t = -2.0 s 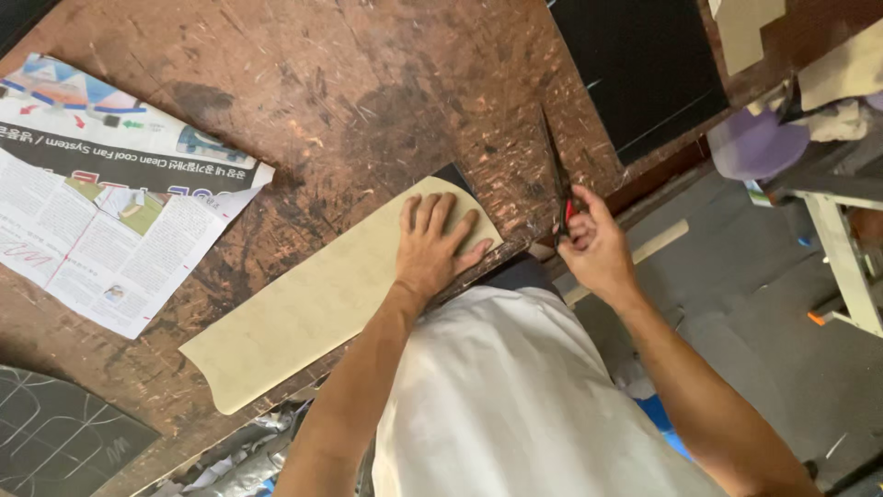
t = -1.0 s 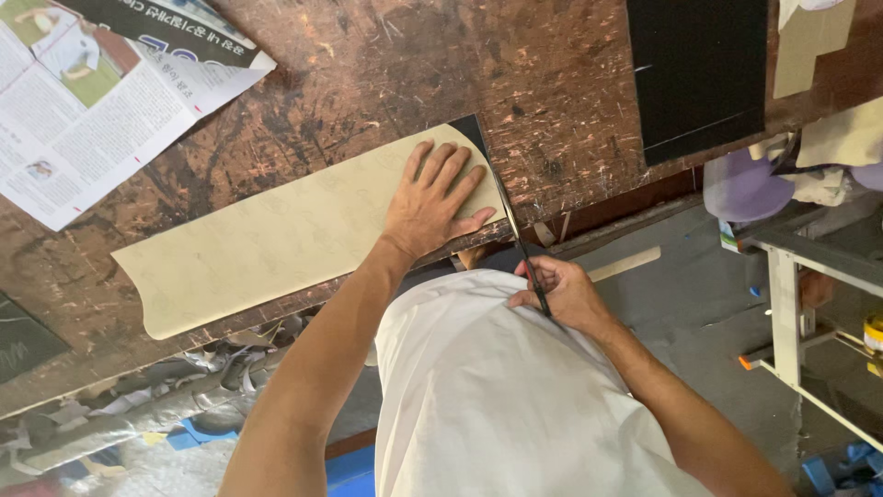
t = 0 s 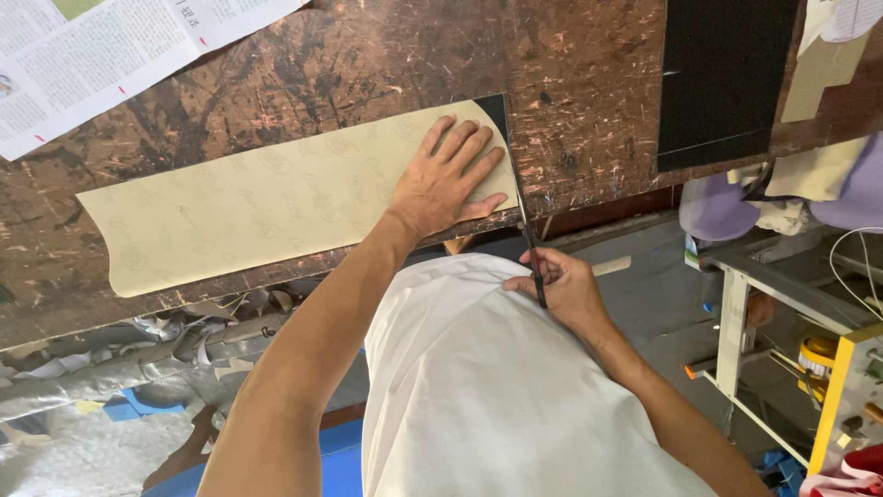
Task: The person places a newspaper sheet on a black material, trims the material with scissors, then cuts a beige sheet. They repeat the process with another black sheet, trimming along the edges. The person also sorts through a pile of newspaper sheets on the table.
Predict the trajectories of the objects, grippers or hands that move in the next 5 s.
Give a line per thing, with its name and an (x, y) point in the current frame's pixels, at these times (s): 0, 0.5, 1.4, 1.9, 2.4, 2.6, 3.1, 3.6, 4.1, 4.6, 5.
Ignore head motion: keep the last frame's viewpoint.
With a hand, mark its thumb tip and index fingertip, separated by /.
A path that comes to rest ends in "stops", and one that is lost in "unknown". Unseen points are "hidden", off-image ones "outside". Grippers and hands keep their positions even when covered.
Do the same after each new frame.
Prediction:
scissors with red and black handles: (527, 235) (530, 233) (535, 223) (539, 211) (543, 203) (543, 196) (544, 182) (543, 171) (543, 162) stops
left hand: (503, 198)/(498, 148) (504, 199)/(499, 149) (504, 199)/(495, 142) (503, 197)/(493, 140) (502, 197)/(489, 139) (502, 197)/(488, 140) (502, 194)/(486, 138) (501, 191)/(481, 138) stops
right hand: (508, 286)/(522, 268) (511, 285)/(526, 269) (521, 275)/(536, 259) (529, 267)/(541, 249) (535, 258)/(543, 239) (539, 255)/(546, 233) (546, 244)/(553, 223) (549, 234)/(556, 212) (554, 222)/(561, 201) stops

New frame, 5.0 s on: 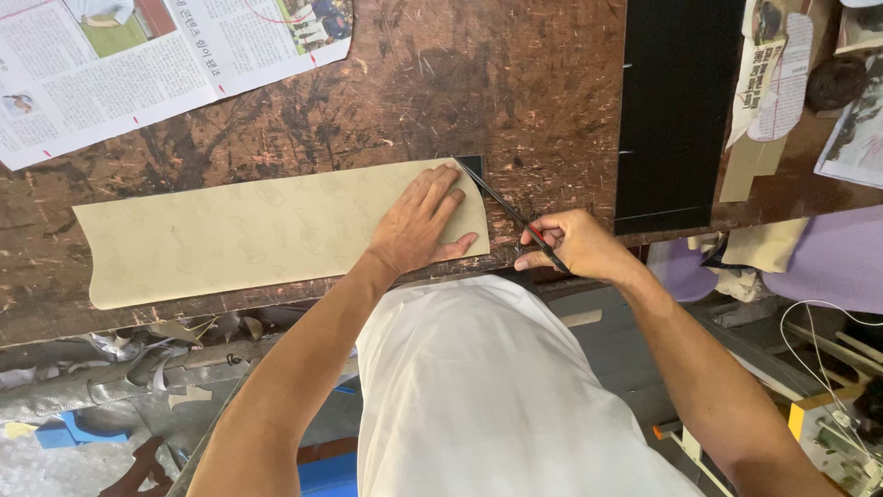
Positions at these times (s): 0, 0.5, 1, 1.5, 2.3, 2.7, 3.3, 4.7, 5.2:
scissors with red and black handles: (515, 214) (576, 200) (594, 171) (578, 173) (592, 187) stops
newspaper pattern with team photo: (159, 58) (159, 58) (159, 58) (159, 58) outside outside (759, 69) (700, 109) (690, 127)
left hand: (471, 237)/(456, 191) (475, 200)/(472, 158) (488, 229)/(497, 208) (240, 184)/(224, 164) (276, 36)/outside (696, 118)/(698, 59) (542, 147)/(541, 140) (519, 152)/(505, 134) (536, 167)/(515, 150)
right hand: (515, 269)/(527, 250) (570, 260)/(578, 241) (583, 226)/(615, 200) (575, 220)/(601, 186) (545, 223)/(553, 189) outside (695, 97)/(685, 77) (664, 134)/(660, 112) (663, 135)/(664, 105)

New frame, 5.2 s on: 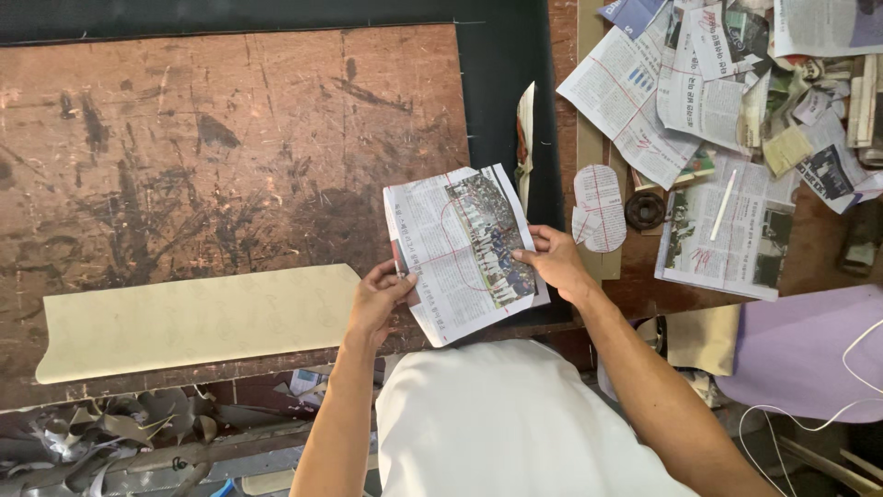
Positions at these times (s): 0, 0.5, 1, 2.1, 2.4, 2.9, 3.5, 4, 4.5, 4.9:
newspaper pattern with team photo: (462, 254) (453, 250) (446, 256) (509, 261) (551, 229) (474, 221) (391, 313) (399, 298) (361, 307) (347, 329)
narrow curved newspaper strip with red letters: (526, 141) (526, 141) (526, 141) (526, 141) (526, 141) (526, 141) (526, 141) (526, 141) (526, 141) (355, 120)
folded newspaper with dark blue patch: (828, 28) (828, 28) (828, 28) (828, 28) (828, 28) outside outside stops
left hand: (413, 278)/(404, 264) (393, 251)/(382, 243) (363, 217)/(371, 217) (447, 244)/(453, 234) (497, 231)/(483, 216) (430, 260)/(405, 246) (367, 375)/(342, 355) (371, 354)/(344, 341) (325, 357)/(294, 344) (309, 356)/(286, 340)
right hand: (516, 255)/(520, 233) (515, 258)/(516, 238) (513, 258)/(511, 245) (572, 252)/(565, 236) (687, 190)/(677, 179) (829, 12)/(837, 8) (588, 84)/(583, 60) (610, 110)/(618, 71) (491, 108)/(479, 72) (376, 129)/(351, 121)

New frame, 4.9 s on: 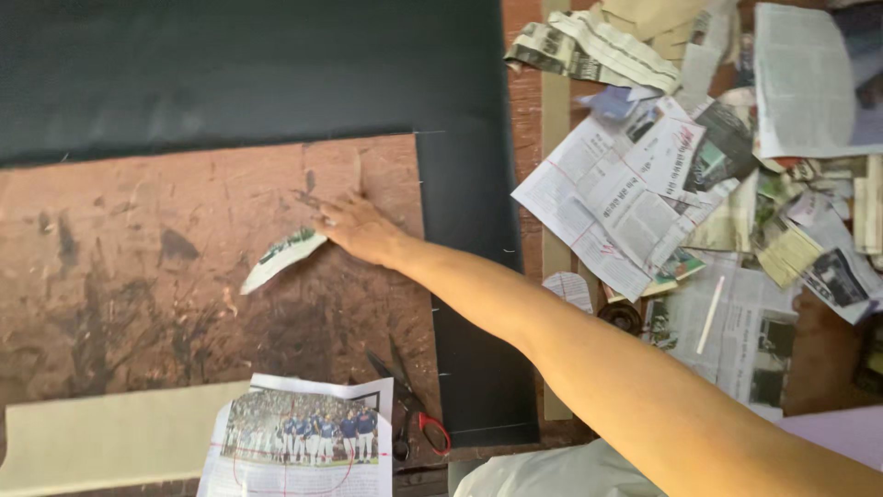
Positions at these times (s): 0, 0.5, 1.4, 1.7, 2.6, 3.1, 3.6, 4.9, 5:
newspaper pattern with team photo: (301, 442) (325, 378) (760, 103) (832, 78) (797, 112) (801, 120) (794, 120) (837, 100) (843, 98)
narrow curved newspaper strip with red letters: (304, 242) (610, 144) hidden hidden hidden hidden hidden hidden hidden
folded newspaper with dark blue patch: (820, 80) (820, 80) outside outside outside outside outside (767, 113) (776, 112)
left hand: (259, 472)/(241, 449) (279, 413)/(258, 384) (747, 112)/(731, 83) (779, 66)/(757, 42) (713, 86)/(708, 82) (719, 107)/(714, 76) (713, 113)/(695, 87) (754, 111)/(740, 103) (757, 112)/(743, 104)
right hand: (339, 233)/(315, 226) (614, 170)/(603, 182) outside/(882, 137) outside (864, 93)/(881, 85) (860, 101)/(865, 97) (871, 101)/outside outside outside

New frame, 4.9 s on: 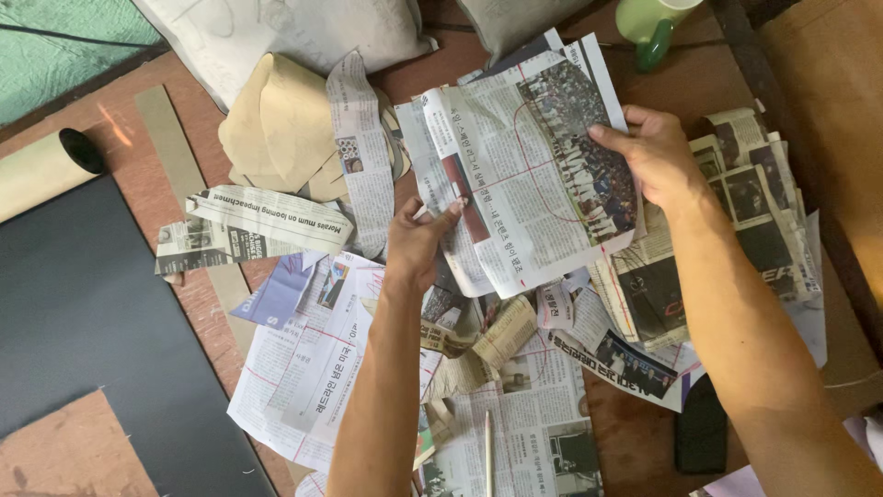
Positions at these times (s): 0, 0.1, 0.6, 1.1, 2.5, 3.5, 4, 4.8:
newspaper pattern with team photo: (531, 173) (531, 173) (559, 147) stops
folded newspaper with dark blue patch: (448, 228) (452, 229) (442, 201) (459, 205) (472, 204) (435, 236) (419, 288) (426, 322)
left hand: (456, 208)/(447, 197) (457, 211)/(447, 201) (438, 207)/(437, 202) (447, 211)/(449, 204) (463, 216)/(460, 214) (400, 258)/(392, 242) (351, 336)/(346, 321) (352, 376)/(357, 380)
right hand: (598, 131)/(593, 121) (601, 132)/(595, 121) (671, 139)/(697, 119) (493, 302)/(487, 303) (480, 302)/(488, 286) (505, 312)/(514, 290) (514, 313)/(512, 310) (520, 315)/(523, 327)

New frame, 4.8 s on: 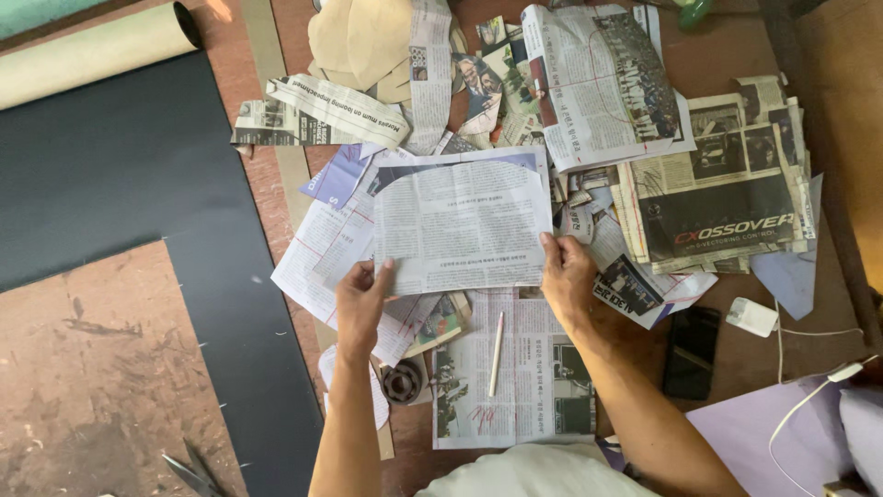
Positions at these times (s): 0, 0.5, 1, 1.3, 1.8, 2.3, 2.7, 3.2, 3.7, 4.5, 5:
newspaper pattern with team photo: (604, 86) (604, 86) (604, 86) (604, 86) (616, 72) outside (550, 98) (553, 109) (555, 105) (569, 101) (584, 88)
folded newspaper with dark blue patch: (462, 221) (452, 225) (448, 214) (448, 206) (425, 103) (549, 111) (628, 95) (638, 91) stops
small newspaper scrap with portrait photo: (479, 91) (479, 91) (479, 91) (479, 91) (479, 91) (479, 91) (479, 91) (479, 91) (479, 91) (427, 123) (520, 83)
left hand: (388, 261)/(389, 270) (384, 275)/(378, 284) (395, 262)/(386, 260) (422, 266)/(403, 253) (362, 165)/(354, 152) (489, 118)/(481, 93) (474, 83)/(488, 84) (507, 105)/(479, 73) (526, 109)/(510, 72) (421, 104)/(423, 91) (521, 102)/(509, 100)
right hand: (543, 238)/(543, 252) (537, 244)/(538, 263) (534, 244)/(526, 257) (532, 258)/(523, 264) (578, 148)/(596, 92) (643, 98)/(651, 59) (509, 188)/(503, 157) (527, 114)/(530, 73) (531, 122)/(531, 80) (517, 143)/(523, 83) (590, 110)/(606, 53)

